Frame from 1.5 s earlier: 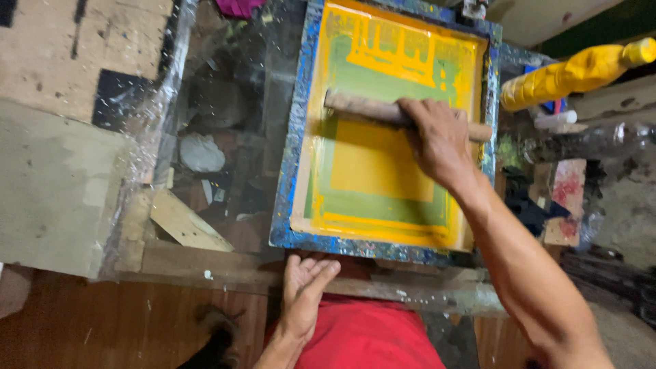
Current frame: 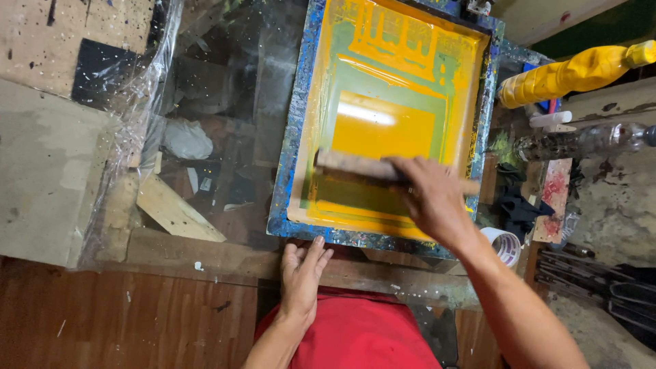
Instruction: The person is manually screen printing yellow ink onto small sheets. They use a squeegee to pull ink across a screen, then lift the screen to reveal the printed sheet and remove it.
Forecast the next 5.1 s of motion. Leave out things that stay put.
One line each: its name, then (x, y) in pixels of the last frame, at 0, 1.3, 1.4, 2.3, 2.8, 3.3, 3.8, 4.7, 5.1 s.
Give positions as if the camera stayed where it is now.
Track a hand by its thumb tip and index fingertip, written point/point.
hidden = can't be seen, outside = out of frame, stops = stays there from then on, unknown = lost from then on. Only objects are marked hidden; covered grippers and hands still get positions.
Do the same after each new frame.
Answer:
wooden squeegee: (395, 174) (408, 58) (412, 77) outside outside outside outside (454, 187) (431, 31)
blue-framed printing screen: (387, 123) (389, 117) (389, 117) (511, 56) (509, 53) (507, 49) (492, 72) (409, 121) (394, 126)
clear plastic sheet with yellow print: hidden hidden hidden (382, 161) (388, 153) (399, 155) (247, 164) (174, 176) (174, 176)
left hand: (317, 240)/(311, 250) (317, 244)/(304, 248) (320, 246)/(307, 250) (329, 224)/(307, 201) (335, 207)/(327, 200) (355, 211)/(356, 208) (147, 221)/(133, 220) (334, 267)/(316, 256) (324, 259)/(302, 254)
right hand: (401, 190)/(388, 161) (398, 81)/(399, 32) (405, 95)/(410, 59) outside unknown

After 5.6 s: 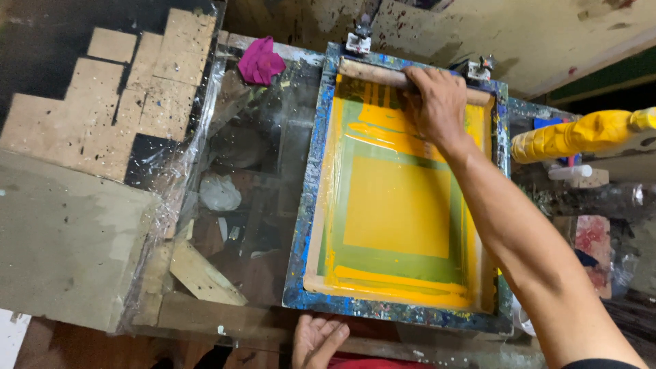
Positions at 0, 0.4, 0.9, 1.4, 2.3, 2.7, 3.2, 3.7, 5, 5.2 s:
wooden squeegee: (413, 84) (416, 169) (414, 306) (415, 165) (400, 251) (405, 199) (415, 140) (525, 270) outside outside
blue-framed printing screen: (405, 190) (406, 183) (402, 185) (402, 186) (398, 182) (396, 178) (397, 179) (448, 189) (492, 150) (489, 151)
left hand: (344, 328)/(330, 312) (341, 325)/(320, 329) (342, 326)/(329, 298) (337, 316)/(318, 324) (330, 302)/(321, 303) (331, 302)/(322, 297) (330, 305)/(323, 303) (386, 356)/(359, 292) (364, 282)/(362, 279) (371, 289)/(372, 281)
right hand: (401, 91)/(406, 74) (416, 178)/(411, 163) (415, 319)/(402, 291) (403, 169)/(407, 154) (410, 272)/(388, 233) (401, 214)/(396, 181) (410, 156)/(412, 118) (577, 289)/(588, 266) outside outside

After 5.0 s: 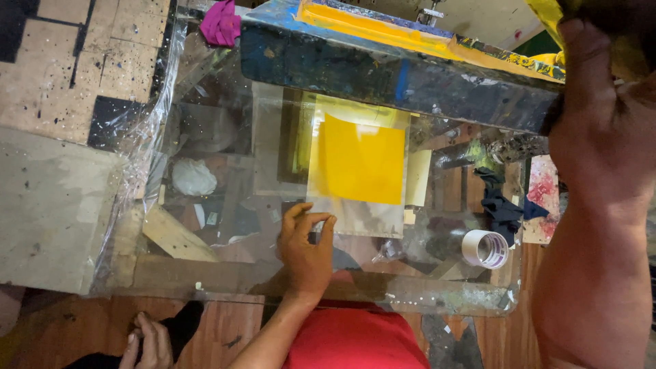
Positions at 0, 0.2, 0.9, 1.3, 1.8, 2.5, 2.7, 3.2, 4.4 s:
wooden squeegee: (605, 23) (602, 22) (480, 100) (422, 188) (382, 199) (378, 84) (377, 151) (374, 230) (367, 196)
blue-framed printing screen: (420, 56) (418, 57) (390, 96) (371, 132) (366, 132) (364, 136) stops
clear plastic sheet with yellow print: (362, 162) (367, 159) (208, 201) (32, 334) hidden hidden hidden hidden hidden
left hand: (330, 221)/(328, 217) (335, 222)/(336, 216) (146, 265)/(107, 263) (318, 269)/(302, 247) (315, 266)/(296, 263) (313, 262)/(297, 256) (312, 261)/(299, 255) (315, 262)/(297, 257) (298, 249)/(292, 252)
right hand: (585, 23)/(578, 9) (578, 25)/(578, 7) (519, 123)/(547, 94) (422, 203)/(427, 165) (385, 208)/(372, 175) (374, 96)/(366, 63) (377, 157)/(363, 129) (375, 234)/(362, 212) (367, 209)/(352, 177)

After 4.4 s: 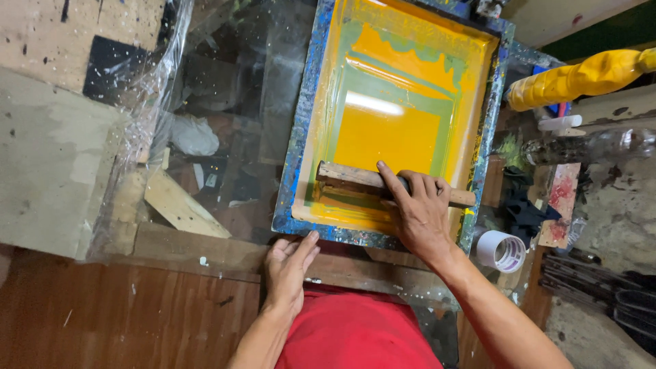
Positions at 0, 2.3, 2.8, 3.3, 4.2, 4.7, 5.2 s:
wooden squeegee: (395, 188) hidden hidden outside (414, 217) (425, 80) (424, 56)
blue-framed printing screen: (395, 118) hidden hidden (483, 92) (406, 129) (404, 120) (403, 117)
clear plastic sheet with yellow print: hidden (393, 154) (378, 152) (177, 155) (20, 322) hidden hidden
left hand: (313, 235)/(305, 237) (346, 208)/(331, 194) (310, 203)/(307, 197) (104, 241)/(86, 237) (332, 259)/(302, 263) (333, 255)/(309, 258) (330, 252)/(312, 250)

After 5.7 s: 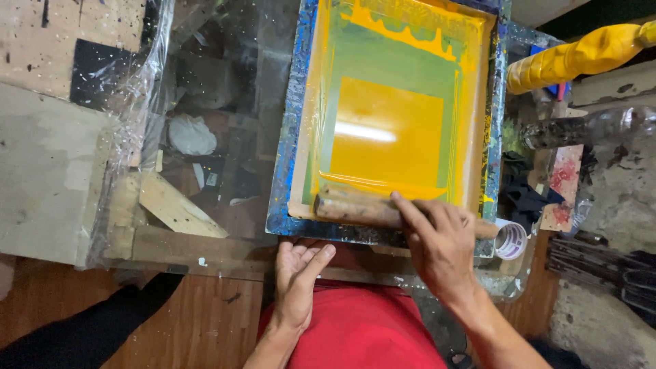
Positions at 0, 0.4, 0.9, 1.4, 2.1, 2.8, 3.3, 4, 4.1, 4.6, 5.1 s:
wooden squeegee: (405, 215) (401, 157) (417, 110) (404, 203) (426, 44) (390, 196) (409, 20) (389, 196) (384, 184) (396, 32) (403, 13)
left hand: (330, 250)/(313, 233) (329, 249)/(308, 247) (326, 244)/(311, 239) (326, 243)/(310, 239) (325, 241)/(311, 234) (309, 234)/(309, 235) stops
right hand: (411, 223)/(395, 196) (410, 168)/(394, 136) (419, 128)/(411, 89) (407, 224)/(396, 180) (426, 76)/(425, 24) (396, 217)/(381, 172) (404, 53)/outside (389, 216)/(376, 171) (388, 207)/(374, 160) (388, 62)/outside (396, 45)/outside

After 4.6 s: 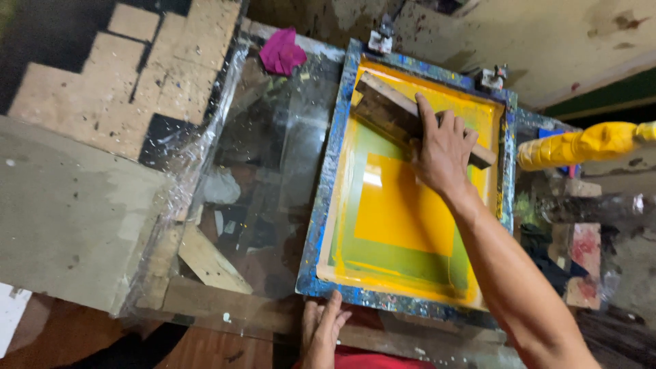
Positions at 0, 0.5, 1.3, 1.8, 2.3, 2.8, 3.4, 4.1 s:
wooden squeegee: (423, 120) (429, 106) (428, 277) (449, 168) (452, 103) (450, 81) (421, 244) (417, 220)
right hand: (416, 142)/(420, 93) (423, 129)/(426, 82) (430, 294)/(420, 256) (451, 185)/(444, 151) (447, 128)/(448, 86) (444, 103)/(446, 60) (426, 266)/(413, 223) (420, 237)/(411, 202)

